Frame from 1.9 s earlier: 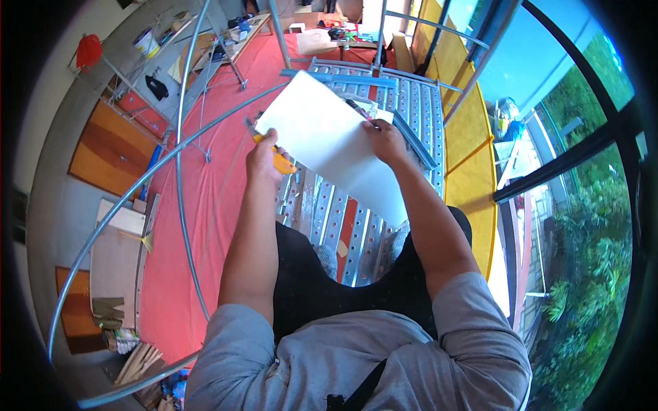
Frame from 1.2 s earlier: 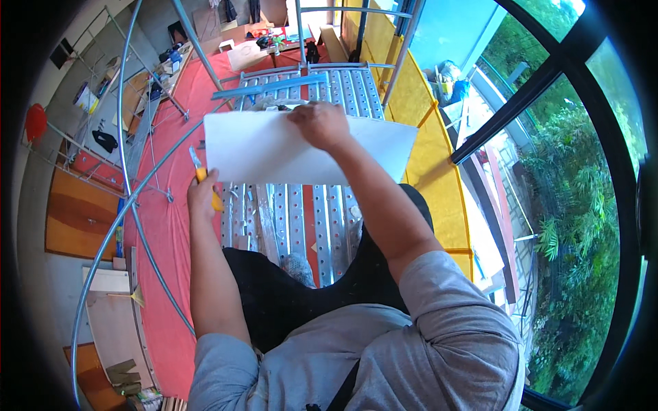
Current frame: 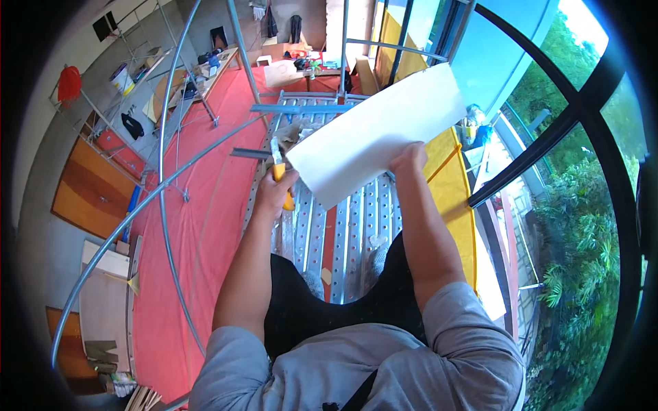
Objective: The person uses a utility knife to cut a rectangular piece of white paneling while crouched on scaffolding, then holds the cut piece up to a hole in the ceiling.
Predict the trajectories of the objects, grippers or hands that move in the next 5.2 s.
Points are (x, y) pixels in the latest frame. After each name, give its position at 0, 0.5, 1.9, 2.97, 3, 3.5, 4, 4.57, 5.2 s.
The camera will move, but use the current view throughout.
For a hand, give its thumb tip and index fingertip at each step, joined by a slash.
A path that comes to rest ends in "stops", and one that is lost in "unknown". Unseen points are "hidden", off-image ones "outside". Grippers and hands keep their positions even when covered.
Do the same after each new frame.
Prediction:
white rectangular panel: (375, 134) (369, 127) (340, 136) (350, 153) (348, 151) (365, 62) hidden hidden hidden
yellow utility knife: (281, 177) (268, 172) (259, 174) (264, 164) (265, 164) (257, 96) hidden hidden hidden
left hand: (298, 170)/(293, 169) (281, 164)/(279, 166) (270, 166)/(266, 171) (293, 163)/(274, 159) (295, 163)/(276, 159) (291, 91)/(271, 89) unknown
right hand: (422, 138)/(409, 135) (412, 136)/(397, 130) (380, 119)/(387, 134) (341, 144)/(349, 141) (343, 143)/(351, 139) (355, 49)/(365, 45) unknown

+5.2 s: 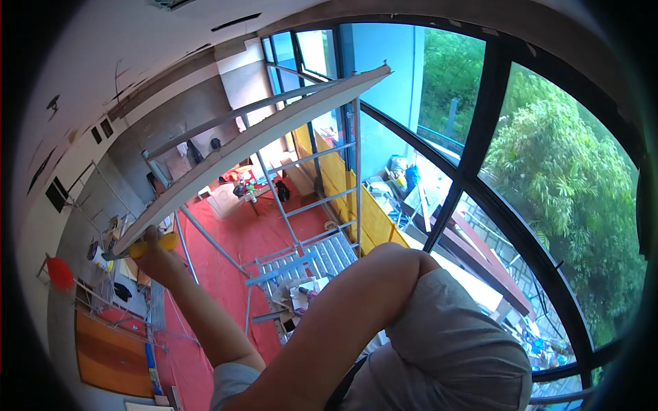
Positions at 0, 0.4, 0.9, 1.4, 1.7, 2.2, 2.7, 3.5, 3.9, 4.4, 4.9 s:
white rectangular panel: (242, 147) (245, 150) (218, 147) (191, 146) (172, 119) (196, 42) outside outside outside stops
yellow utility knife: (142, 248) (139, 253) (121, 256) (97, 239) (74, 220) (89, 134) (126, 48) (137, 16) (133, 17) (130, 20) (129, 21)
left hand: (157, 227)/(147, 224) (154, 232)/(143, 230) (127, 231)/(115, 232) (113, 209)/(97, 215) (91, 185)/(78, 191) (105, 100)/(96, 111) (138, 23)/(125, 33) outside/(129, 2) outside/(124, 4) outside/(124, 4) outside/(124, 6)
right hand: outside outside (292, 391)/(291, 382) (332, 396)/(312, 392) (306, 199)/(309, 188) (303, 1)/(314, 2) outside outside outside outside outside

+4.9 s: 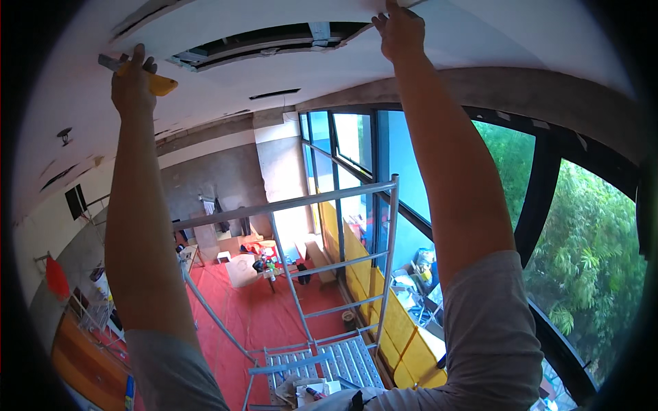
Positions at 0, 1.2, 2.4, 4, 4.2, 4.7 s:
white rectangular panel: (257, 14) (285, 130) (245, 26) (255, 63) (287, 95) (305, 122)
yellow utility knife: (137, 75) (191, 136) (133, 91) (173, 150) (219, 205) (204, 142)
left hand: (140, 46)/(134, 51) (216, 136)/(181, 99) (154, 59)/(139, 65) (184, 118)/(175, 125) (211, 170)/(203, 171) (229, 146)/(198, 114)
right hand: outside/(395, 6) (303, 113)/(323, 110) (345, 37)/(365, 5) (344, 32)/(361, 39) (352, 30)/(363, 35) (240, 129)/(243, 78)

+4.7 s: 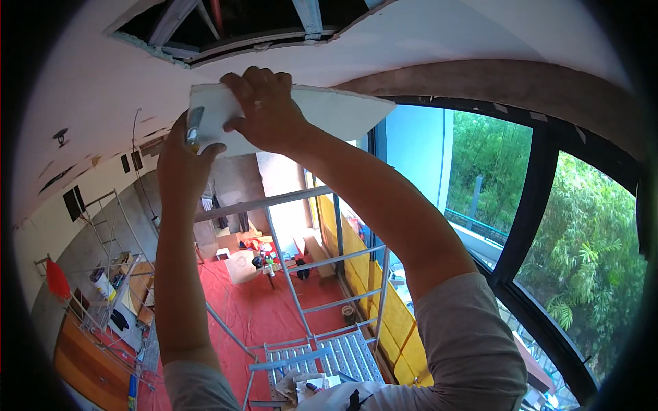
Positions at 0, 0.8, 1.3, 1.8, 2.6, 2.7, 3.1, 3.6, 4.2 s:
white rectangular panel: (293, 115) (211, 42) (237, 11) (251, 4) (254, 2) (252, 5) (247, 5) (259, 2) (250, 3)
yellow utility knife: (193, 139) (106, 132) (128, 86) (135, 80) (131, 90) (132, 92) (139, 92) (147, 90) (148, 96)
left hand: (218, 141)/(187, 111) (127, 91)/(104, 100) (152, 46)/(126, 55) (146, 39)/(122, 55) (136, 41)/(122, 57) (135, 44)/(123, 61) (135, 45)/(128, 60) (141, 37)/(132, 52) (141, 42)/(135, 52)
right hand: (228, 124)/(230, 73) (345, 12)/(360, 13) outside outside outside outside/(382, 0) outside (377, 5)/outside outside

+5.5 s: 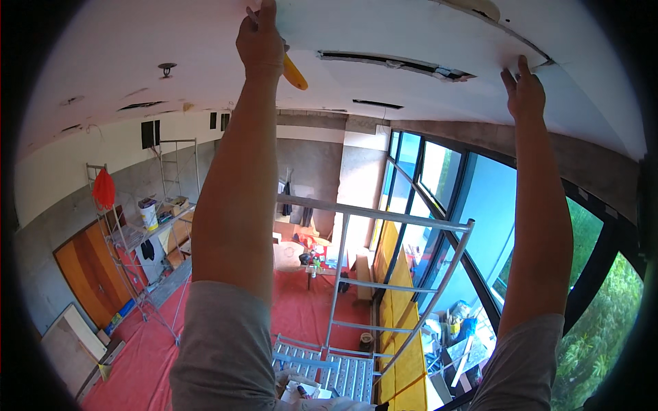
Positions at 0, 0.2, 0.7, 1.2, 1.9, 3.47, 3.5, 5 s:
white rectangular panel: (401, 29) (388, 51) (360, 211) (327, 364) outside outside outside outside
yellow utility knife: (285, 62) (276, 84) (262, 245) (260, 382) outside outside outside hidden
left hand: outside/(278, 14) (268, 17)/(273, 34) (253, 189)/(254, 202) (255, 345)/(257, 353) (256, 391)/(258, 402) outside outside outside
right hand: (514, 67)/(525, 59) (525, 71)/(518, 74) (474, 216)/(469, 213) (403, 353)/(402, 354) (385, 392)/(385, 400) outside outside outside

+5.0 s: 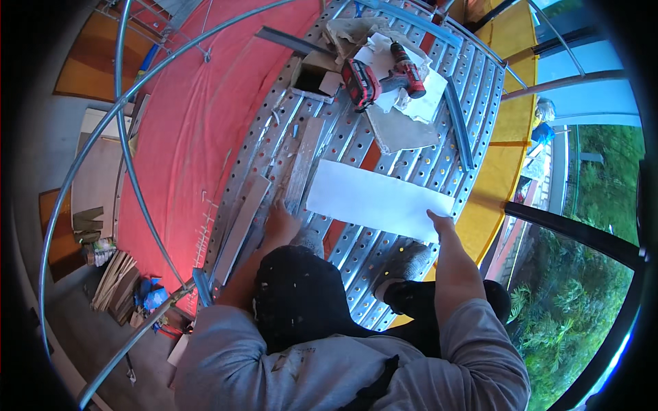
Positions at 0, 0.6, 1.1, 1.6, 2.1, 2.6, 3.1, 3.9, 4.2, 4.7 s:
white rectangular panel: (378, 201) (363, 191) (361, 194) (382, 182) (375, 181) (374, 184) (366, 181) (364, 191) stops
yellow utility knife: hidden hidden (268, 238) hidden hidden hidden hidden (264, 265) (264, 268) hidden
long silver metal channel: (299, 177) (282, 188) (292, 197) (322, 208) (305, 211) (303, 233) (285, 219) (293, 204) (295, 200) (286, 201)
left hand: (295, 211)/(278, 197) (284, 219)/(265, 208) (296, 215)/(288, 208) (320, 223)/(309, 213) (301, 239)/(288, 227) (295, 277)/(290, 263) (275, 269)/(270, 263) (287, 234)/(280, 216) (297, 242)/(284, 221) (292, 239)/(275, 216)
right hand: (424, 208)/(435, 208) (408, 211)/(429, 207) (363, 233)/(384, 209) (389, 227)/(404, 210) (383, 221)/(386, 208) (388, 220)/(394, 210) (371, 225)/(369, 222) (308, 210)/(314, 177) (310, 201)/(308, 173) (304, 194)/(304, 167)

